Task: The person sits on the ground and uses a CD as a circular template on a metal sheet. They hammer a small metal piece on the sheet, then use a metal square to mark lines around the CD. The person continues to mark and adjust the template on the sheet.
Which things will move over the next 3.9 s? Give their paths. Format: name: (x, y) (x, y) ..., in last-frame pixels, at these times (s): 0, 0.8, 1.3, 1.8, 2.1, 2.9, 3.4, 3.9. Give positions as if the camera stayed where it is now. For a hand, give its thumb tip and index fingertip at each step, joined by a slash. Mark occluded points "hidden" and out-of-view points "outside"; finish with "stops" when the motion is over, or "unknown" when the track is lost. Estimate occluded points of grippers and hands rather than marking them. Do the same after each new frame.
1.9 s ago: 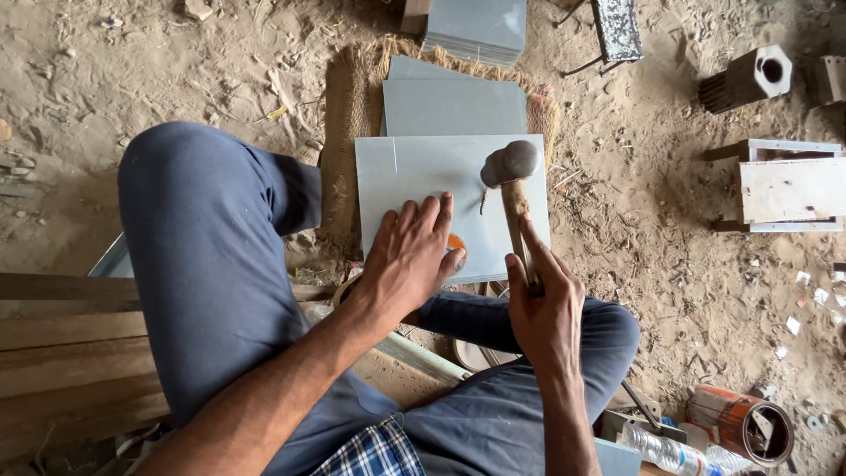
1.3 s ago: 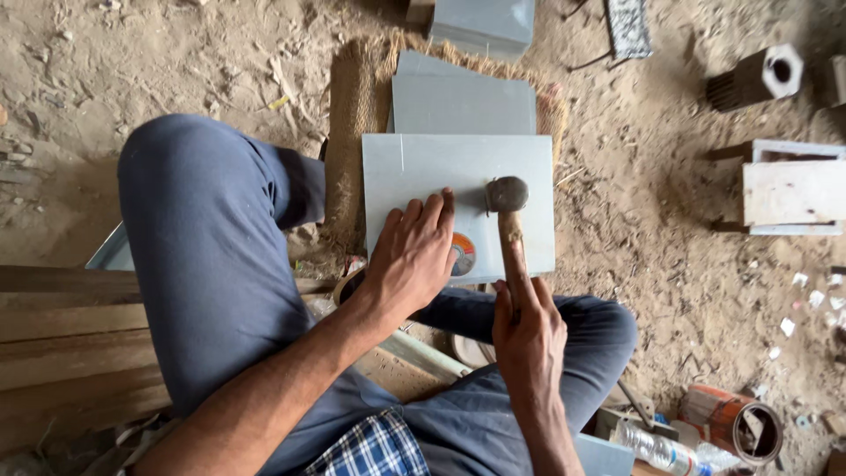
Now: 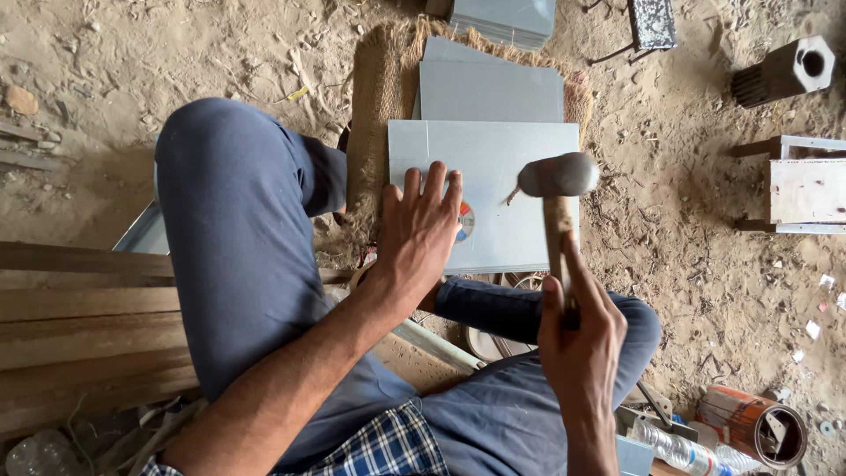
wooden-handled hammer: (559, 222) (555, 270) (557, 321) (559, 319) (553, 312) (535, 292) stops
small thin metal piece: (510, 197) (510, 197) (526, 195) (541, 193) (539, 203) (510, 173) (513, 183) (521, 197)
tiny brown fragment: hidden hidden (557, 219) (557, 219) (557, 219) (567, 201) hidden hidden
left hand: (442, 226)/(448, 172) (453, 220)/(455, 174) (496, 209)/(522, 180) (515, 200)/(527, 172) (522, 212)/(527, 206) (511, 202)/(507, 187) (516, 209)/(514, 197) (520, 220)/(521, 196)
right hand: (549, 282)/(574, 239) (533, 318)/(556, 278) (528, 359)/(550, 322) (529, 356)/(560, 324) (549, 353)/(574, 323) (548, 202)/(553, 200) (613, 162)/(600, 164) (563, 257)/(564, 237)

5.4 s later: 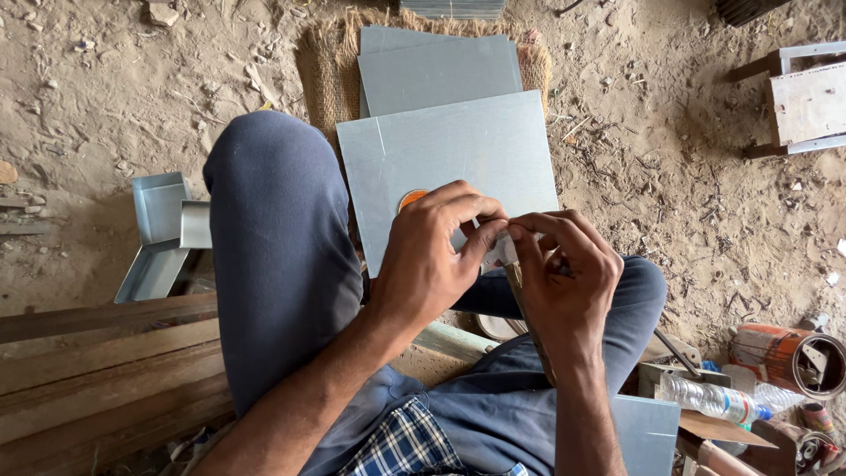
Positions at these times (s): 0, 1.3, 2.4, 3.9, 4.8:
small thin metal piece: (506, 223) (513, 220) (516, 235) (523, 253) hidden
left hand: (506, 226)/(502, 220) (505, 224)/(508, 225) (513, 236)/(515, 228) (520, 260)/(519, 236) (492, 309)/(489, 292)
right hand: (513, 228)/(518, 222) (529, 227)/(516, 236) (530, 240)/(514, 245) (530, 256)/(523, 251) (574, 260)/(565, 259)

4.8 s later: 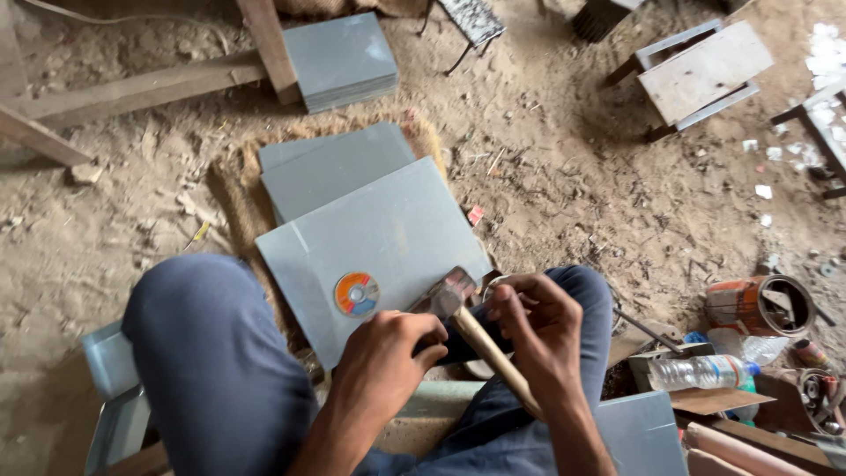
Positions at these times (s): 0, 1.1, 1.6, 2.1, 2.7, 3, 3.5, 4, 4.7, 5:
small thin metal piece: hidden (453, 317) (456, 316) (452, 315) (442, 317) (443, 316) (443, 313) (415, 300) (423, 302) (427, 303)
left hand: (443, 356)/(436, 341) (452, 327)/(449, 314) (455, 323)/(450, 316) (450, 319)/(447, 315) (437, 324)/(435, 309) (418, 322)/(427, 310) (436, 320)/(436, 318) (409, 305)/(415, 303) (405, 318)/(413, 304) (407, 320)/(412, 305)
right hand: (498, 290)/(492, 290) (460, 318)/(457, 319) (461, 316)/(461, 313) (459, 318)/(460, 314) (450, 321)/(452, 312) (447, 323)/(444, 312) (448, 315)/(447, 309) (419, 304)/(414, 301) (433, 317)/(429, 304) (435, 318)/(431, 305)

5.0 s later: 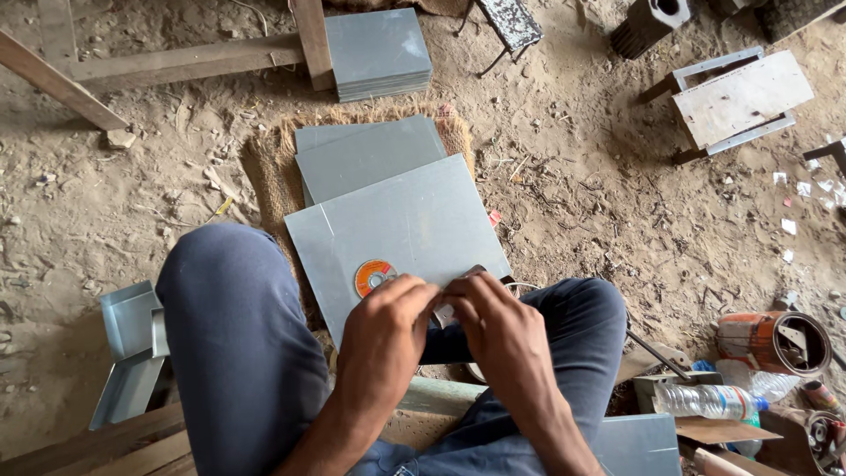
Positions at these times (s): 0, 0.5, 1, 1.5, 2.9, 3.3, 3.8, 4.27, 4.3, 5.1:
small thin metal piece: (451, 289) (457, 291) (456, 288) (445, 279) (467, 300) (469, 301) (470, 301) (476, 302) (478, 301) (474, 294)
left hand: (431, 303)/(437, 290) (454, 296)/(458, 293) (442, 287)/(449, 287) (441, 283)/(441, 271) (462, 306)/(464, 295) (464, 308)/(464, 298) (464, 305)/(466, 295) stops
right hand: (458, 305)/(455, 292) (466, 296)/(461, 300) (476, 292)/(467, 297) (583, 255)/(585, 242) (472, 300)/(476, 297) (473, 304)/(477, 299) (473, 304)/(474, 303) (487, 303)/(483, 312) (488, 303)/(485, 313) (517, 294)/(513, 278)

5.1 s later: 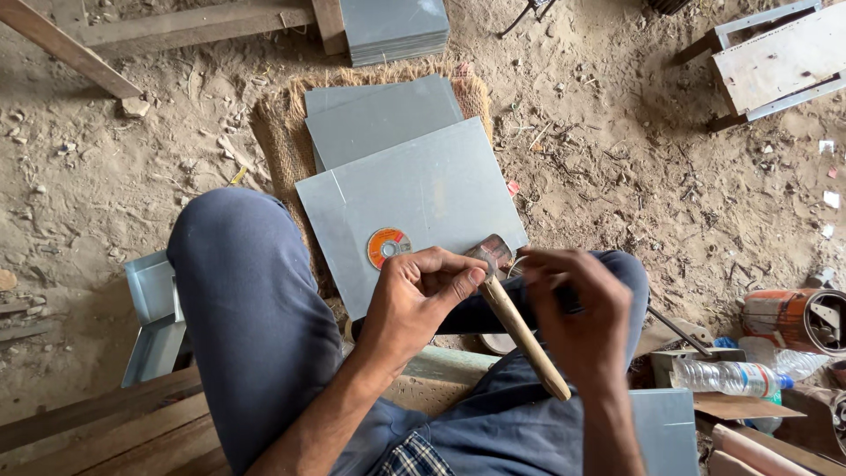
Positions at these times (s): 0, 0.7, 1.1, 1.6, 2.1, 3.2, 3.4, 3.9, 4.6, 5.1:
small thin metal piece: (485, 270) (494, 290) (492, 292) (499, 294) (506, 300) (489, 281) (491, 283) (490, 289) (487, 285) (483, 289)
left hand: (479, 279)/(483, 271) (488, 293)/(491, 290) (488, 296)/(488, 288) (495, 297)/(491, 287) (500, 304)/(497, 295) (481, 285)/(479, 280) (484, 287)/(485, 283) (483, 294)/(483, 289) (482, 294)/(481, 288) (485, 297)/(481, 299)
right hand: (531, 270)/(527, 253) (501, 295)/(507, 284) (497, 296)/(502, 287) (501, 300)/(496, 309) (510, 295)/(506, 309) (494, 287)/(497, 275) (497, 286)/(502, 277) (494, 289)/(502, 282) (519, 288)/(515, 289) (515, 289)/(515, 267)

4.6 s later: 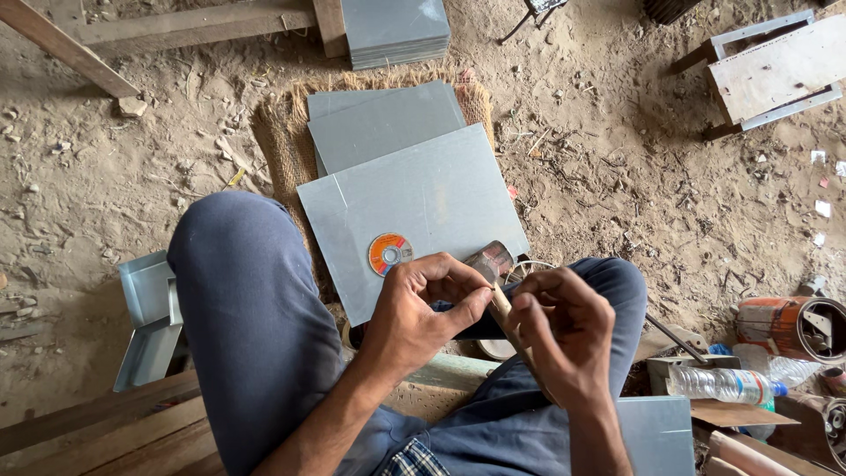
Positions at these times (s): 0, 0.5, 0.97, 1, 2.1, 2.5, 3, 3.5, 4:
small thin metal piece: (493, 290) (488, 294) (492, 306) (493, 305) (500, 314) (504, 313) (500, 307) hidden hidden
left hand: (488, 298)/(487, 292) (490, 302)/(486, 304) (494, 311)/(491, 310) (494, 312)/(492, 310) (499, 315)/(496, 317) (500, 318)/(498, 322) (497, 309)/(498, 309) (494, 296)/(484, 306) (481, 320)/(486, 310)
right hand: (524, 292)/(520, 294) (521, 293)/(521, 272) (497, 314)/(504, 300) (498, 314)/(505, 299) (504, 322)/(509, 311) (506, 314)/(513, 309) (507, 304)/(514, 306) (545, 304)/(535, 320) (583, 260)/(625, 219)

